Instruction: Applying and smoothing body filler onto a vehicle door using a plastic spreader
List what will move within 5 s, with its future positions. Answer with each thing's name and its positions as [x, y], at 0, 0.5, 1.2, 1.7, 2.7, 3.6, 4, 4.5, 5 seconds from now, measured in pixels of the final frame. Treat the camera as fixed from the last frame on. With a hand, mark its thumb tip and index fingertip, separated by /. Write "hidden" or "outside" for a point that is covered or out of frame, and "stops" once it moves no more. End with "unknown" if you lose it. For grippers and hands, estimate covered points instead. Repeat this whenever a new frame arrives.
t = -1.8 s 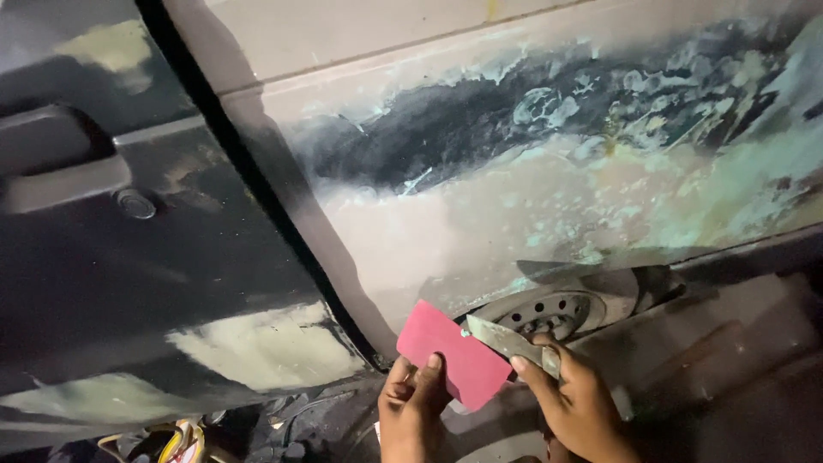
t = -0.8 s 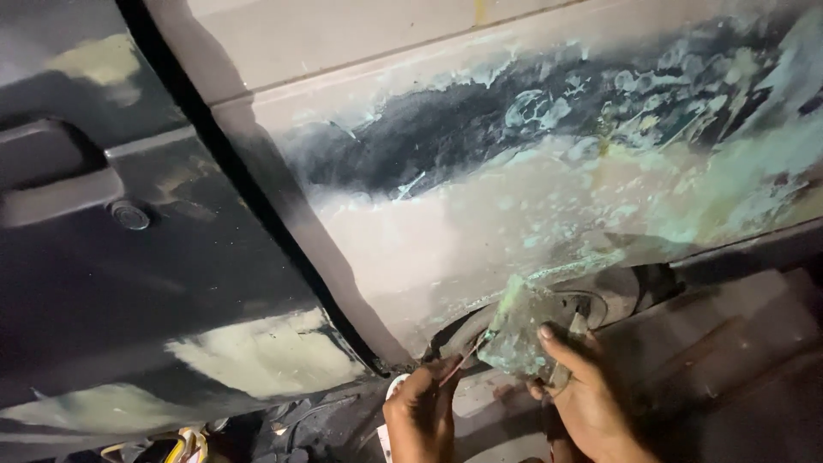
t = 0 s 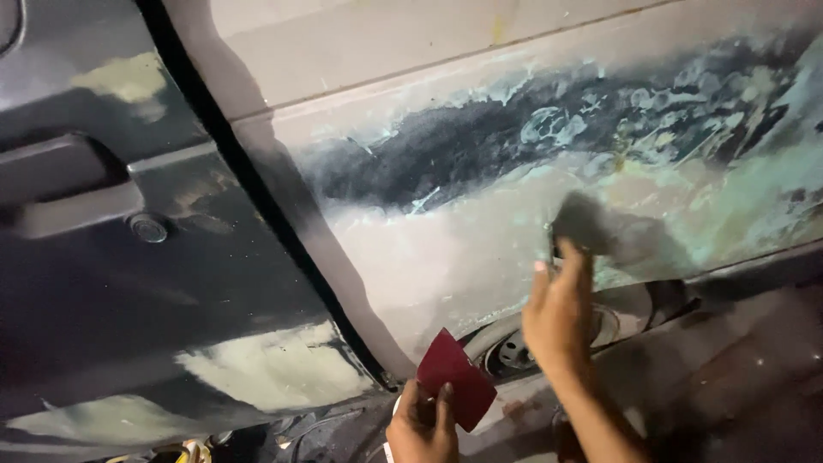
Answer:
red plastic spreader: [455, 378] [448, 381] [437, 379] [442, 384] [440, 384] [472, 372] [467, 373] [445, 356] [468, 367]
filler-stained metal scraper: [572, 231] [465, 288] [567, 257] [521, 256] [528, 266] [539, 332] [526, 351] [548, 375] [519, 374]
left hand: [446, 385]/[443, 386] [440, 385]/[424, 417] [428, 388]/[417, 418] [431, 392]/[424, 413] [433, 386]/[428, 406] [456, 372]/[451, 386] [449, 371]/[447, 393] [430, 371]/[431, 401] [459, 377]/[449, 409]
right hand: [544, 271]/[563, 243] [480, 323]/[471, 280] [575, 268]/[590, 262] [529, 269]/[547, 275] [535, 279]/[553, 267] [554, 342]/[546, 326] [538, 369]/[526, 355] [554, 378]/[555, 351] [555, 384]/[536, 371]

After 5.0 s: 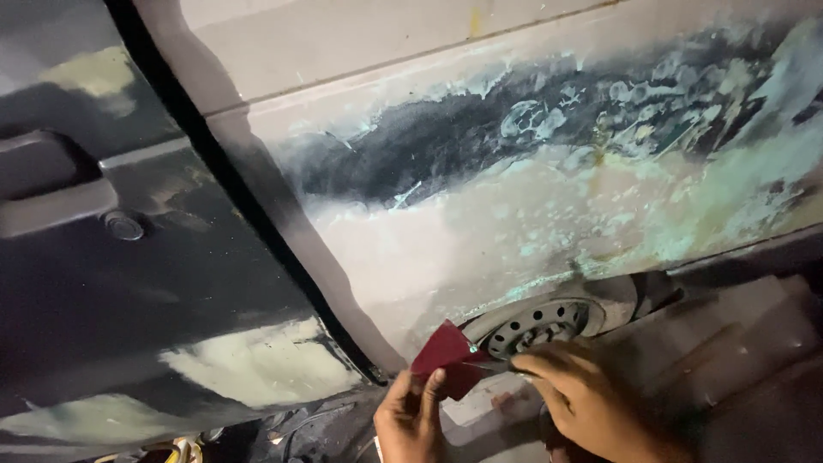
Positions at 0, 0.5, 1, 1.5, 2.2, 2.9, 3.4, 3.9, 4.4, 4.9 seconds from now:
red plastic spreader: [449, 360] [450, 366] [482, 400] [487, 405] [456, 397] [421, 358] [474, 378] [438, 368] [440, 369] [456, 365]
filler-stained metal scraper: [499, 367] [530, 327] [547, 381] [533, 394] [540, 426] [499, 349] [504, 332] [666, 299] [599, 317] [519, 371]
left hand: [440, 370]/[430, 402] [440, 371]/[426, 399] [455, 378]/[452, 360] [460, 384]/[451, 366] [441, 383]/[455, 368] [406, 362]/[406, 345] [459, 375]/[460, 367] [422, 370]/[427, 382] [424, 369]/[426, 397] [437, 384]/[446, 361]
right hand: [534, 376]/[515, 363] [593, 341]/[543, 327] [563, 361]/[555, 338] [543, 379]/[526, 361] [535, 413]/[527, 395] [540, 361]/[492, 356] [553, 352]/[507, 336] [682, 323]/[682, 290] [614, 328]/[621, 320] [534, 365]/[528, 345]

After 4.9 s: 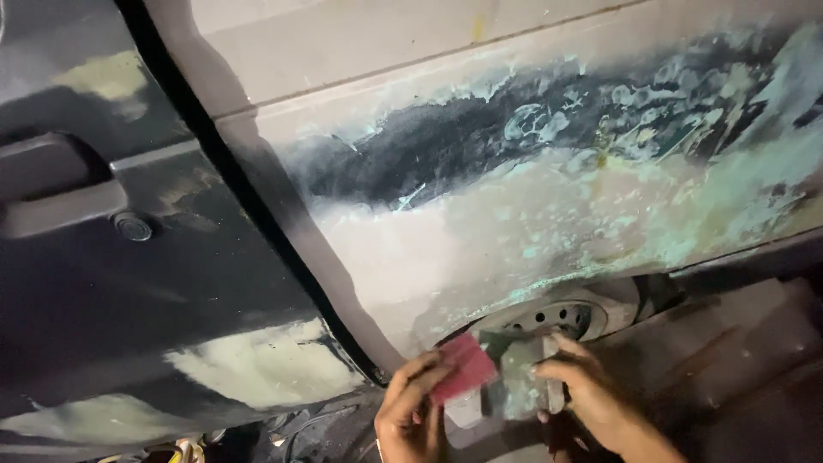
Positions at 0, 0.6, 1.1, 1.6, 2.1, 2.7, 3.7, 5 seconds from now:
red plastic spreader: [460, 367] [465, 383] [419, 367] [463, 366] [460, 351] [448, 356] [446, 342] [479, 345]
filler-stained metal scraper: [522, 373] [527, 322] [547, 330] [585, 127] [497, 269] [493, 238] [511, 226] [521, 331]
left hand: [442, 385]/[451, 362] [453, 389]/[455, 382] [410, 376]/[405, 362] [458, 373]/[457, 362] [448, 361]/[449, 358] [440, 357]/[439, 351] [439, 344]/[433, 341] [461, 349]/[472, 336]
right hand: [537, 367]/[532, 347] [546, 345]/[544, 324] [563, 331]/[562, 311] [606, 175]/[587, 138] [520, 304]/[473, 278] [514, 281]/[475, 242] [516, 275]/[487, 225] [537, 316]/[528, 318]

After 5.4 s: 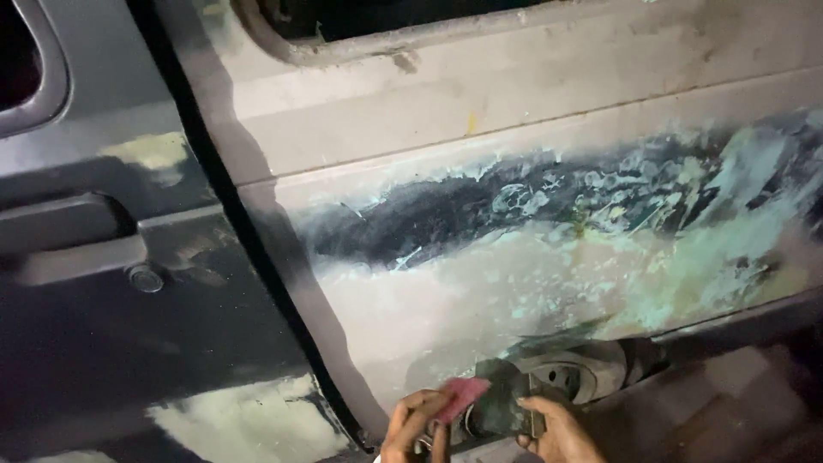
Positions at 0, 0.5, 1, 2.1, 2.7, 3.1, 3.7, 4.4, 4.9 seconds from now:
red plastic spreader: [459, 399] [442, 406] [456, 421] [468, 403] [469, 430] [436, 403] [378, 277] [404, 328] [397, 284]
filler-stained metal scraper: [503, 397] [523, 383] [484, 400] [505, 412] [520, 371] [512, 399] [497, 424] [492, 434] [499, 435]
left hand: [442, 406]/[456, 396] [438, 420]/[442, 405] [442, 423]/[439, 406] [453, 417]/[464, 395] [455, 418]/[460, 411] [419, 401]/[425, 405] [387, 296]/[392, 272] [384, 367]/[406, 321] [408, 318]/[415, 280]
right hand: [520, 393]/[519, 389] [546, 390]/[540, 383] [516, 425]/[496, 409] [522, 406]/[528, 390] [535, 390]/[535, 373] [513, 416]/[501, 395] [512, 420]/[508, 408] [517, 440]/[503, 406] [521, 439]/[504, 416]

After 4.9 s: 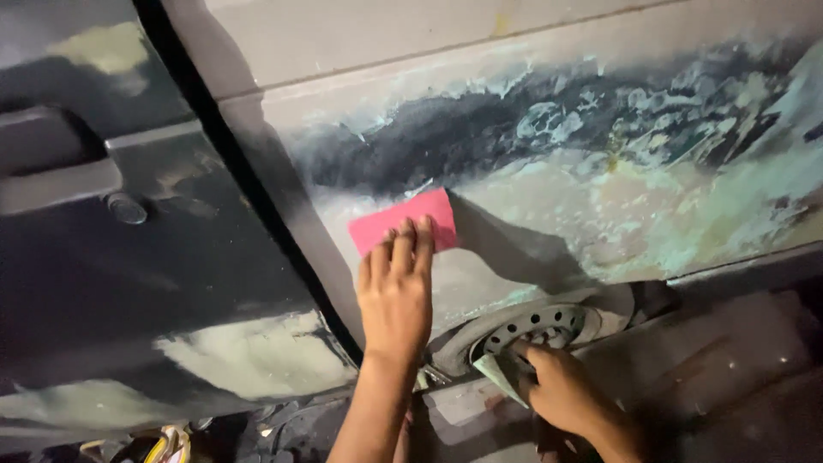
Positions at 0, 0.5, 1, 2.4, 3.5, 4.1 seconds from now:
red plastic spreader: [403, 225] [426, 296] [453, 369] [441, 353] [453, 363] [452, 365]
filler-stained metal scraper: [503, 377] [500, 378] [530, 334] [515, 330] [523, 323] [510, 336]
left hand: [414, 261]/[423, 221] [427, 338]/[442, 295] [441, 368]/[435, 347] [444, 365]/[426, 342] [440, 359]/[440, 346] [442, 363]/[443, 376]
right hand: [525, 382]/[508, 360] [526, 378]/[506, 354] [548, 344]/[548, 336] [532, 340]/[524, 331] [536, 333]/[552, 311] [517, 347]/[526, 316]

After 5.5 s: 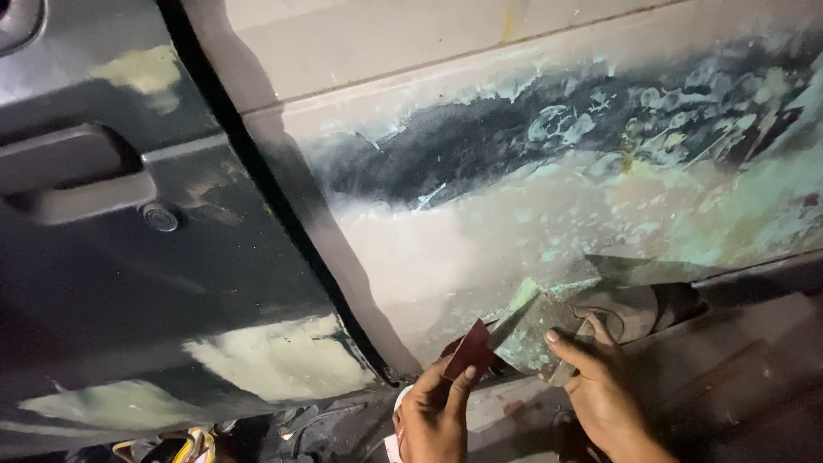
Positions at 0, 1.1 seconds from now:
red plastic spreader: [471, 352] [476, 384]
filler-stained metal scraper: [538, 332] [535, 173]
left hand: [473, 367]/[468, 354] [474, 379]/[481, 380]
right hand: [549, 332]/[564, 306] [525, 201]/[525, 157]

